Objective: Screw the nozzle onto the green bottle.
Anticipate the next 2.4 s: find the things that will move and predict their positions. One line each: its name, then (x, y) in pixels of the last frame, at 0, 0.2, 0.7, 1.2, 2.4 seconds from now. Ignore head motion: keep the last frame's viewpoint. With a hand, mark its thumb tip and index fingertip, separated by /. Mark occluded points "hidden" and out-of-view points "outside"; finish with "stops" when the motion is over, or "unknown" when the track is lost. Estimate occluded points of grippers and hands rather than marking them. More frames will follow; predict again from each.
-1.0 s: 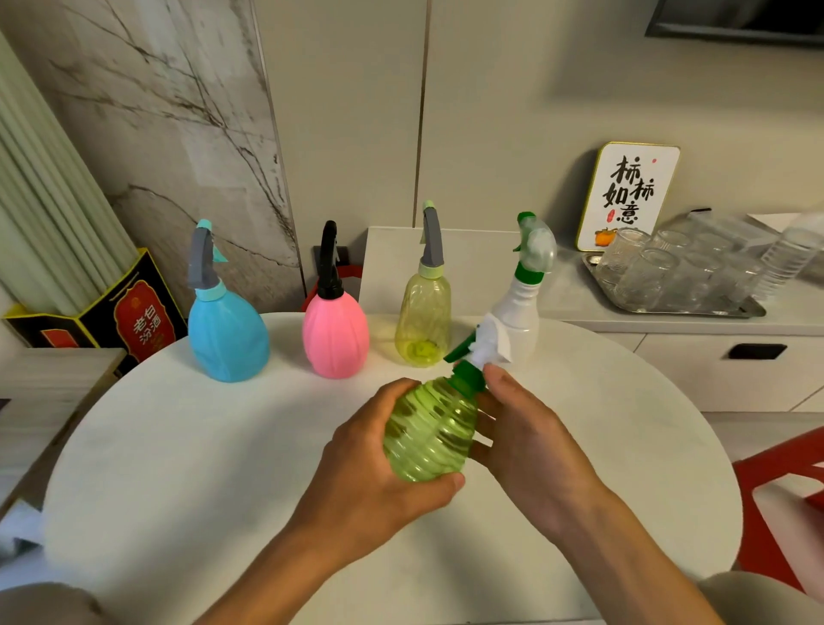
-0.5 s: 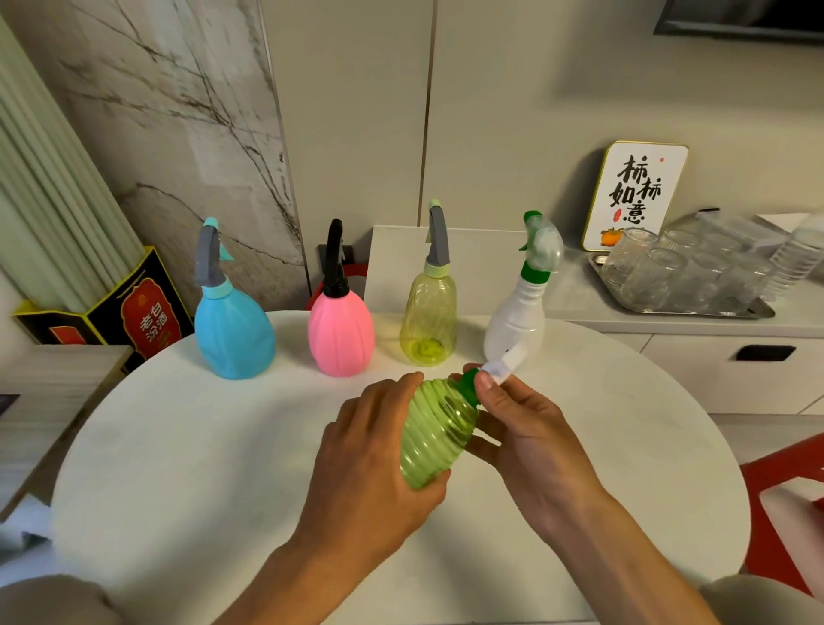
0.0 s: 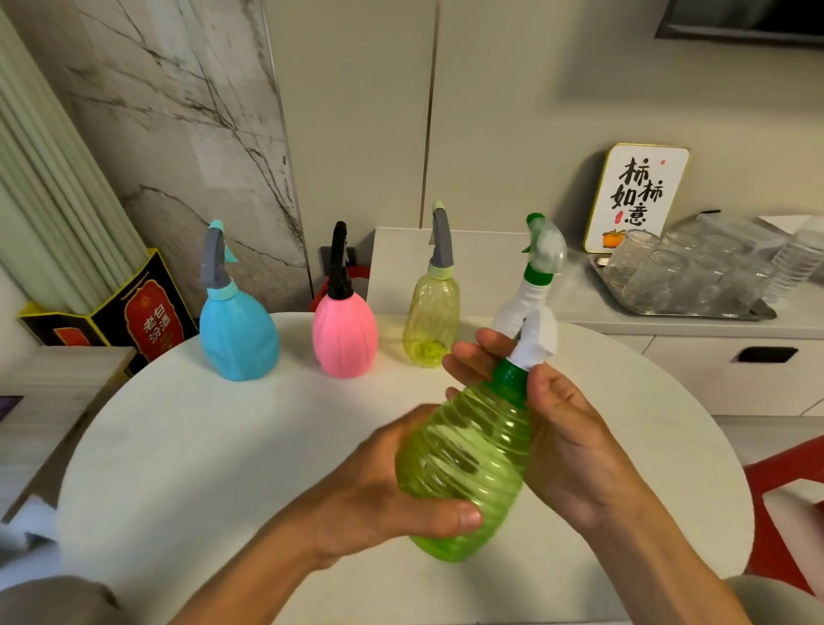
green ribbed bottle: (469, 464) (471, 453) (471, 484) (478, 456) (606, 333)
white spray nozzle with green collar: (528, 348) (525, 343) (509, 353) (524, 340) (631, 272)
left hand: (472, 518)/(476, 426) (492, 514)/(477, 423) (490, 524)/(501, 460) (499, 498)/(488, 423) (485, 474)/(477, 422)
right hand: (523, 365)/(478, 342) (525, 364)/(486, 349) (511, 371)/(464, 353) (517, 361)/(482, 348) (597, 349)/(611, 310)

